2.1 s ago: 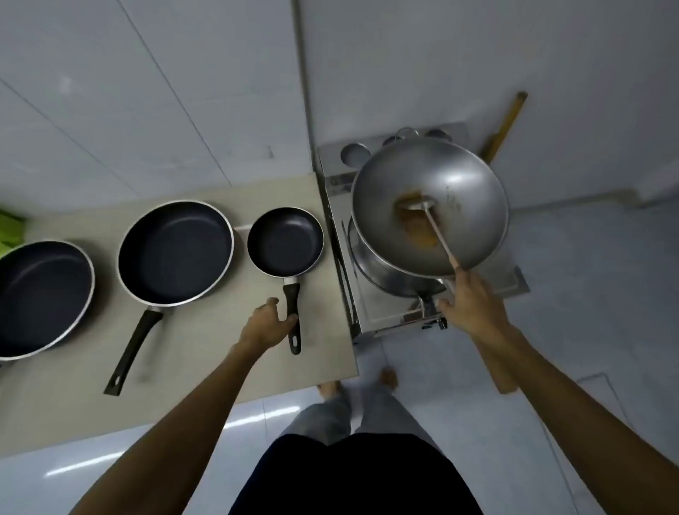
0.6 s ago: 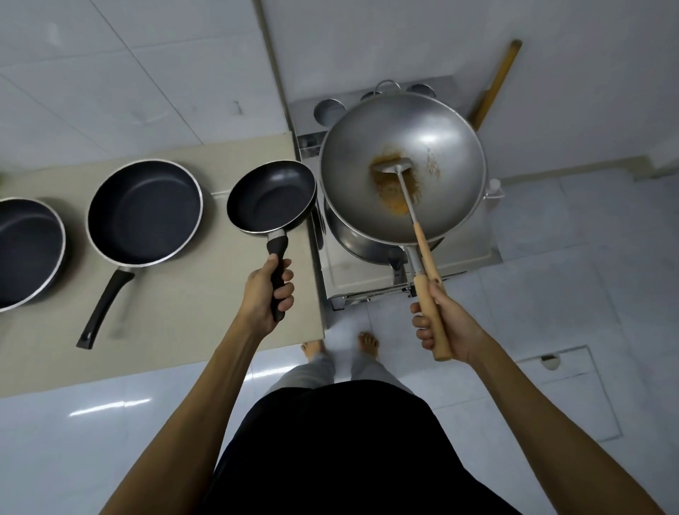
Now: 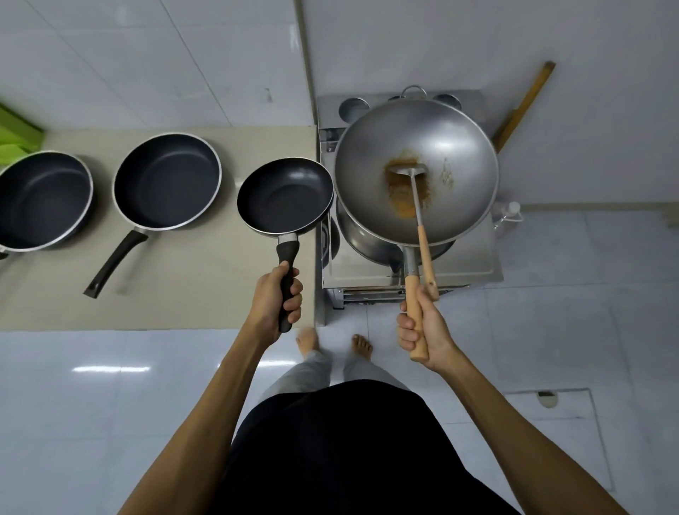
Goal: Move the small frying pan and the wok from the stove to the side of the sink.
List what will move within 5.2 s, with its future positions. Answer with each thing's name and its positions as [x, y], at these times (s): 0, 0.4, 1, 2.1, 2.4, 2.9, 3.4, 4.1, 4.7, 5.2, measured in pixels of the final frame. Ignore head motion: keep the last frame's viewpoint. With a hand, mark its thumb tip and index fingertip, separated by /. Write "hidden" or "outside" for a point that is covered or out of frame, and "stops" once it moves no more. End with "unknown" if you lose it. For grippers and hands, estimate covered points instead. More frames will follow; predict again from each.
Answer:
small black frying pan: [284, 196] [276, 204] [79, 283] outside outside outside outside outside outside outside
steel wok with wooden handle: [416, 172] [408, 171] [255, 205] outside outside outside outside outside outside outside
metal spatula with wooden handle: [420, 223] [419, 227] [288, 263] outside outside outside outside outside outside outside
left hand: [287, 266]/[296, 276] [284, 274]/[296, 284] [116, 358]/[138, 366] outside outside outside outside outside outside outside
right hand: [418, 286]/[403, 311] [421, 286]/[407, 313] [314, 329]/[302, 362] outside outside outside outside outside outside outside

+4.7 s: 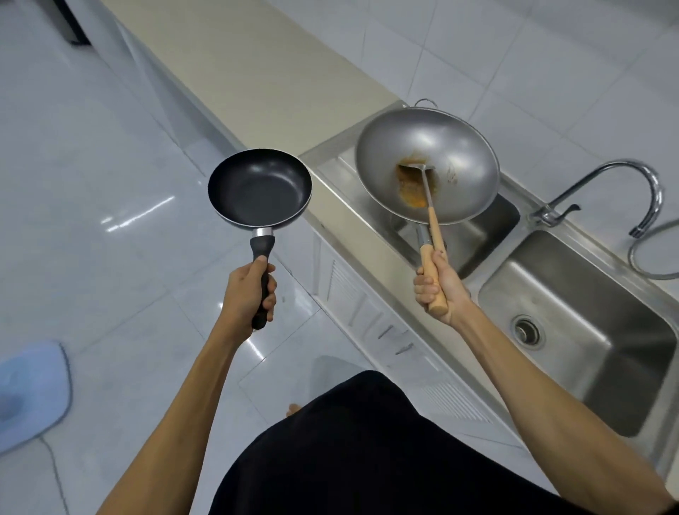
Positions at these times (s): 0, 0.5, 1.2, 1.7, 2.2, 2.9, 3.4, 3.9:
small black frying pan: [260, 189] [258, 116] [284, 63] [296, 44] [311, 45] [325, 60] [326, 65] [327, 73]
steel wok with wooden handle: [426, 166] [414, 149] [412, 139] [404, 138] [405, 138] [408, 142] [408, 143] [412, 149]
metal spatula with wooden handle: [431, 207] [406, 180] [389, 158] [372, 148] [373, 150] [374, 157] [373, 159] [377, 170]
left hand: [263, 260]/[276, 271] [246, 172]/[256, 186] [265, 98]/[266, 109] [266, 70]/[264, 80] [281, 68]/[278, 76] [298, 82]/[291, 88] [299, 85]/[292, 92] [292, 106]/[291, 106]
right hand: [433, 253]/[423, 275] [394, 211]/[379, 226] [361, 170]/[340, 177] [336, 153]/[313, 155] [328, 150]/[316, 162] [315, 158]/[315, 175] [310, 162]/[310, 177] [316, 181]/[315, 191]

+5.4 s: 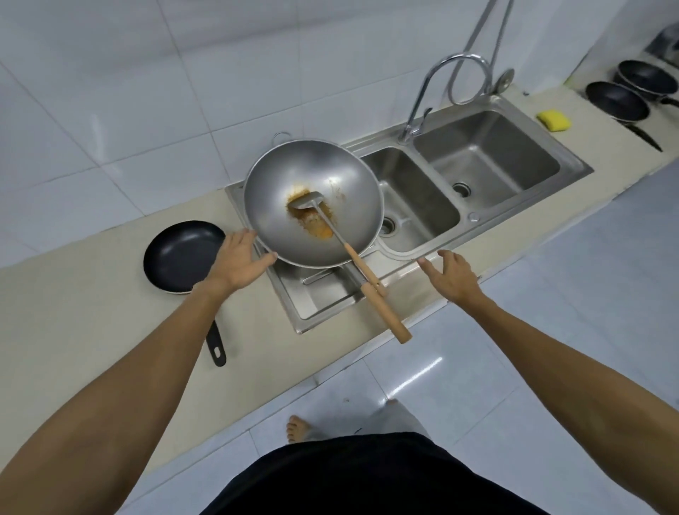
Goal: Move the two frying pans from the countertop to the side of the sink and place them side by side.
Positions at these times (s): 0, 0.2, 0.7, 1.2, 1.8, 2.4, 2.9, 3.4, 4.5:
left hand: [274, 253]/[255, 232] [335, 245]/[321, 218] [549, 229]/[525, 208] [616, 185]/[589, 168] outside/[658, 131] outside outside outside/[658, 125] outside
right hand: [420, 259]/[440, 255] [472, 248]/[480, 247] [632, 235]/[631, 238] outside outside outside outside outside outside

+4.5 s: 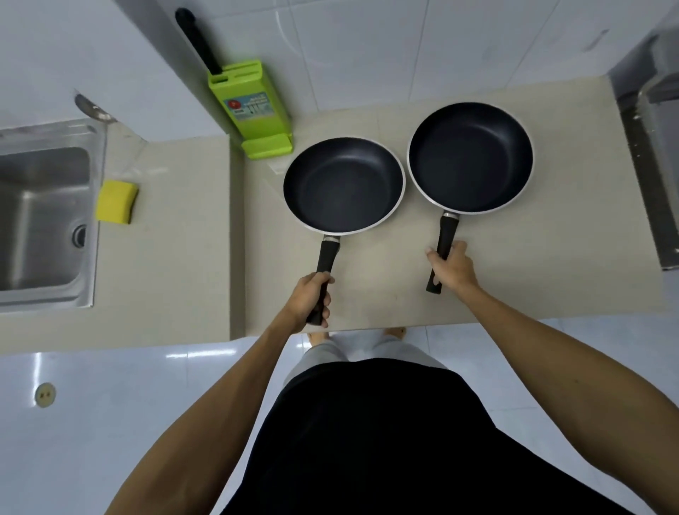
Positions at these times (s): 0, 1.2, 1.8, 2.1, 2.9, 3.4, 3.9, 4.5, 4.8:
large black frying pan: [344, 186] [346, 180] [260, 202] [131, 254] outside outside outside outside outside
large black frying pan: [470, 158] [486, 149] [433, 162] [314, 196] [61, 224] outside outside outside outside
left hand: [327, 275]/[333, 288] [336, 253]/[346, 271] [240, 342]/[258, 360] [113, 433]/[144, 441] outside outside outside outside outside
right hand: [429, 249]/[449, 248] [488, 228]/[478, 249] [435, 278]/[424, 304] [325, 334]/[320, 364] [77, 327]/[98, 344] outside outside outside outside

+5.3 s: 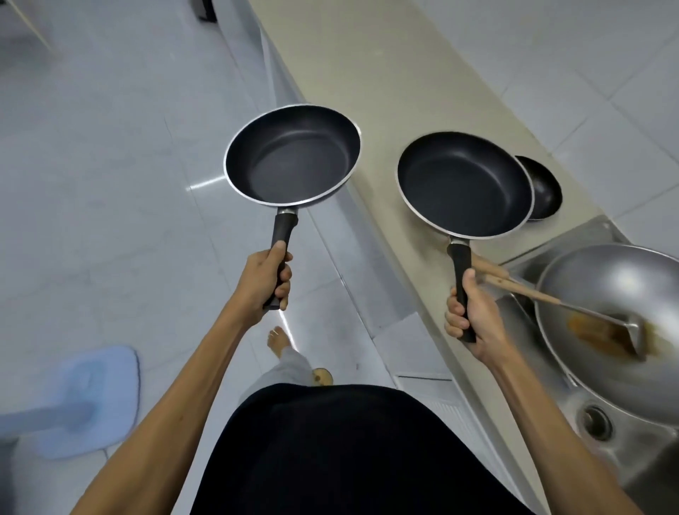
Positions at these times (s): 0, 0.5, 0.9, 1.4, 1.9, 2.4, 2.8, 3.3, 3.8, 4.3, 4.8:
large black frying pan: [292, 155] [287, 61] [340, 15] outside outside outside outside outside [415, 17] [414, 25] [412, 24]
large black frying pan: [465, 185] [414, 113] [440, 74] [459, 60] [458, 58] [458, 66] [456, 77] [456, 83] [457, 87] [456, 85] [453, 80]
left hand: [283, 242]/[292, 262] [257, 129]/[260, 150] [303, 66]/[302, 85] [343, 28]/[337, 46] [354, 5]/[346, 21] [360, 7]/[352, 23] [361, 12]/[352, 26] [367, 18]/[358, 31] [360, 44]/[350, 55] [357, 55]/[346, 64] [349, 59]/[351, 64]
right hand: [467, 268]/[451, 294] [397, 186]/[381, 207] [413, 132]/[394, 147] [426, 107]/[407, 122] [418, 101]/[399, 111] [416, 105]/[397, 115] [392, 114]/[383, 129] [389, 119]/[383, 133] [391, 122]/[383, 137] [388, 121]/[383, 138] [375, 120]/[387, 141]

